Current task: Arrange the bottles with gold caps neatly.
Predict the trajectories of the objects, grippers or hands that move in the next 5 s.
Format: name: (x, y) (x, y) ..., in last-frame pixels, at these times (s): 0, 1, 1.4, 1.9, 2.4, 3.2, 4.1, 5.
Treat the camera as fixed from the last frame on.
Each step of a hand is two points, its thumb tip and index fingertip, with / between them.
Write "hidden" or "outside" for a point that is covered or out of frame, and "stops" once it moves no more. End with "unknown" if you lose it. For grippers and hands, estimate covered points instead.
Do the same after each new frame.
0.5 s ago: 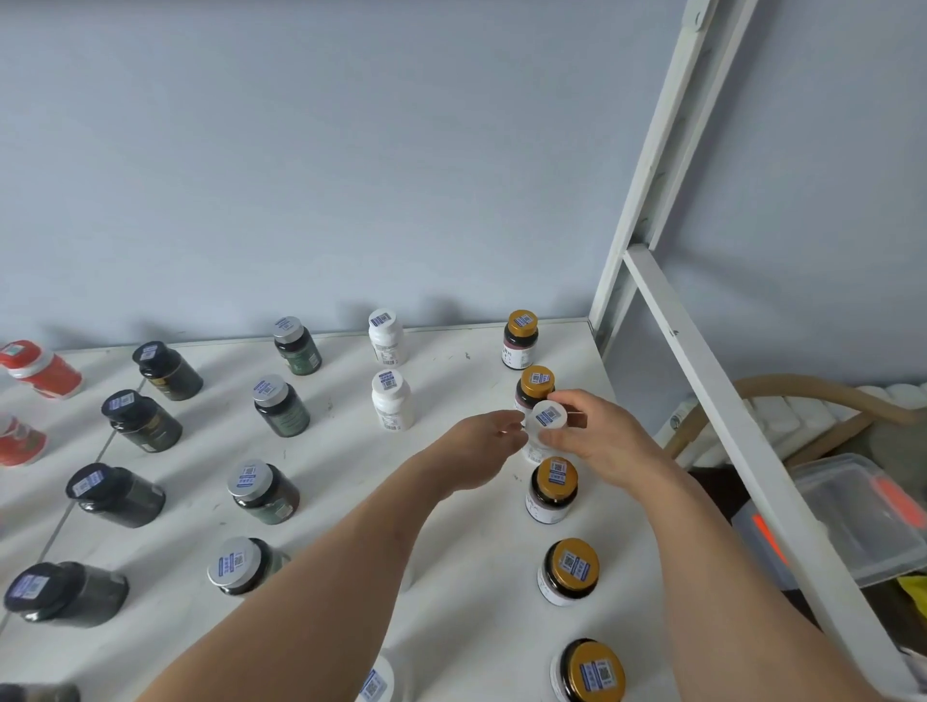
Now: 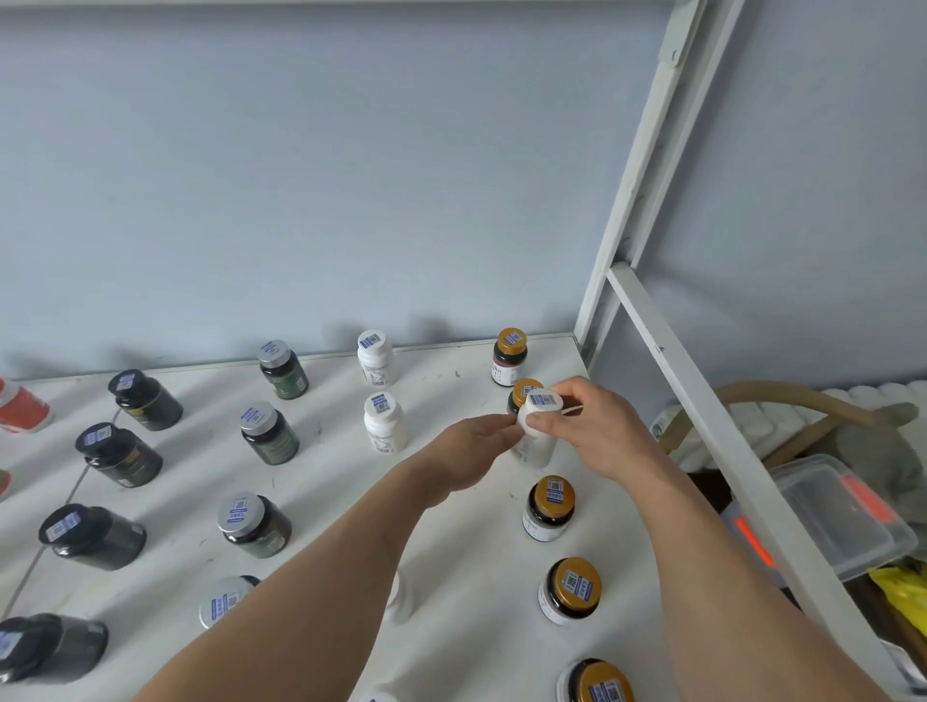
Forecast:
white plastic bottle: (537, 427) (526, 426) (523, 425) (485, 428) (419, 472) (391, 501) stops
left hand: (518, 424)/(521, 415) (504, 428)/(518, 428) (502, 427)/(516, 428) (451, 430)/(457, 422) (361, 460)/(367, 448) (361, 432)/(366, 425) (511, 430)/(510, 401) (516, 423)/(523, 408)
right hand: (526, 414)/(545, 398) (506, 390)/(544, 396) (505, 390)/(541, 393) (463, 402)/(501, 392) (383, 466)/(428, 445) (362, 476)/(408, 443) (512, 395)/(519, 371) (510, 359)/(525, 367)

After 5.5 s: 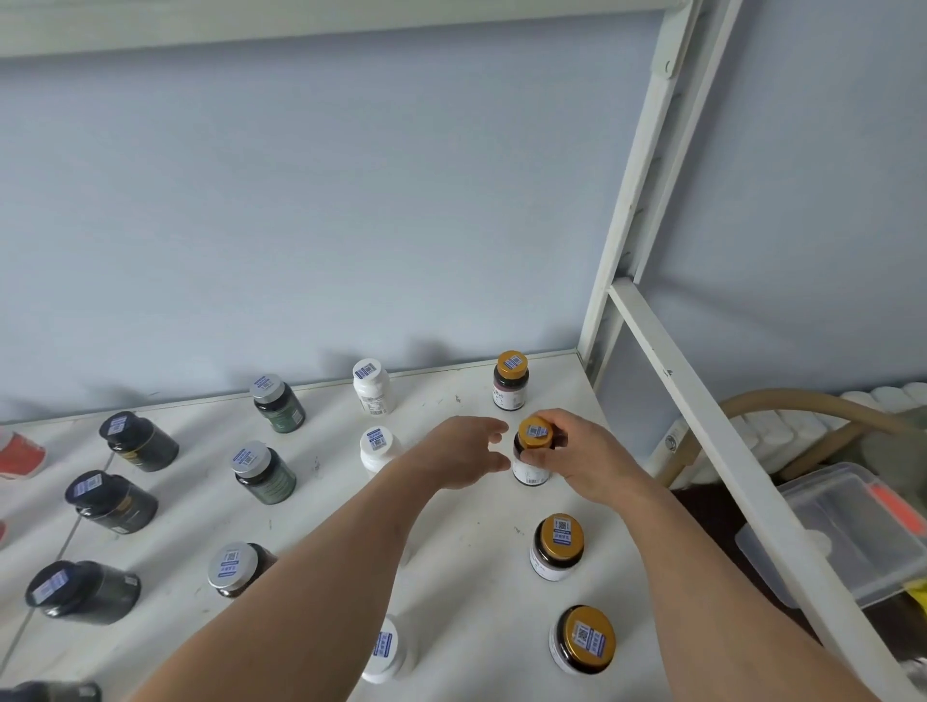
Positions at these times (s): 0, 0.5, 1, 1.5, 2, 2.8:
dark bottle with gold cap: (510, 381) (510, 381) (512, 373) (518, 363) (519, 366) (514, 381)
left hand: (506, 458)/(503, 421) (493, 410)/(483, 378) (495, 410)/(492, 379) (507, 401)/(520, 380) (508, 404)/(522, 387) (484, 402)/(486, 367)
right hand: (517, 452)/(525, 420) (520, 374)/(537, 341) (502, 367)/(510, 343) (507, 339)/(525, 326) (508, 340)/(525, 330) (500, 382)/(517, 351)

